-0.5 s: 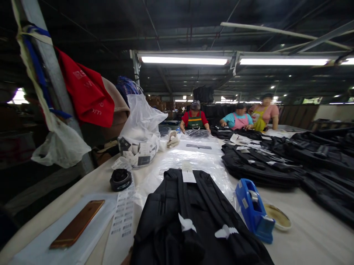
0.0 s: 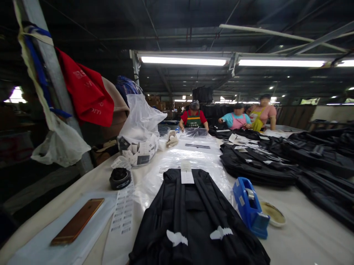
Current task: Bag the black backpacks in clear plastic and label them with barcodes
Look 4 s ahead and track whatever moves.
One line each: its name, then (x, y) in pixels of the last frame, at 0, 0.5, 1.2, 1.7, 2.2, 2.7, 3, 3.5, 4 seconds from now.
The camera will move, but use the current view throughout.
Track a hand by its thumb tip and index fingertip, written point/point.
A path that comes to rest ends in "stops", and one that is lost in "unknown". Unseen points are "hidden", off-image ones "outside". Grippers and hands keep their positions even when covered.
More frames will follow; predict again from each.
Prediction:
black backpack: (192, 221) (191, 234) (192, 234) (189, 219) (184, 207) (190, 235) (190, 234) (187, 221) (185, 211)

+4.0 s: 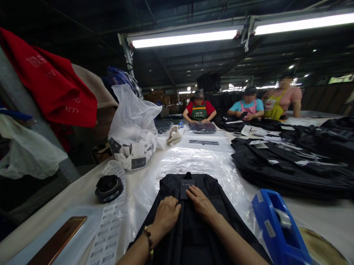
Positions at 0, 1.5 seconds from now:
black backpack: (189, 225) (191, 213)
left hand: (178, 205)/(179, 205) (195, 175)/(191, 177)

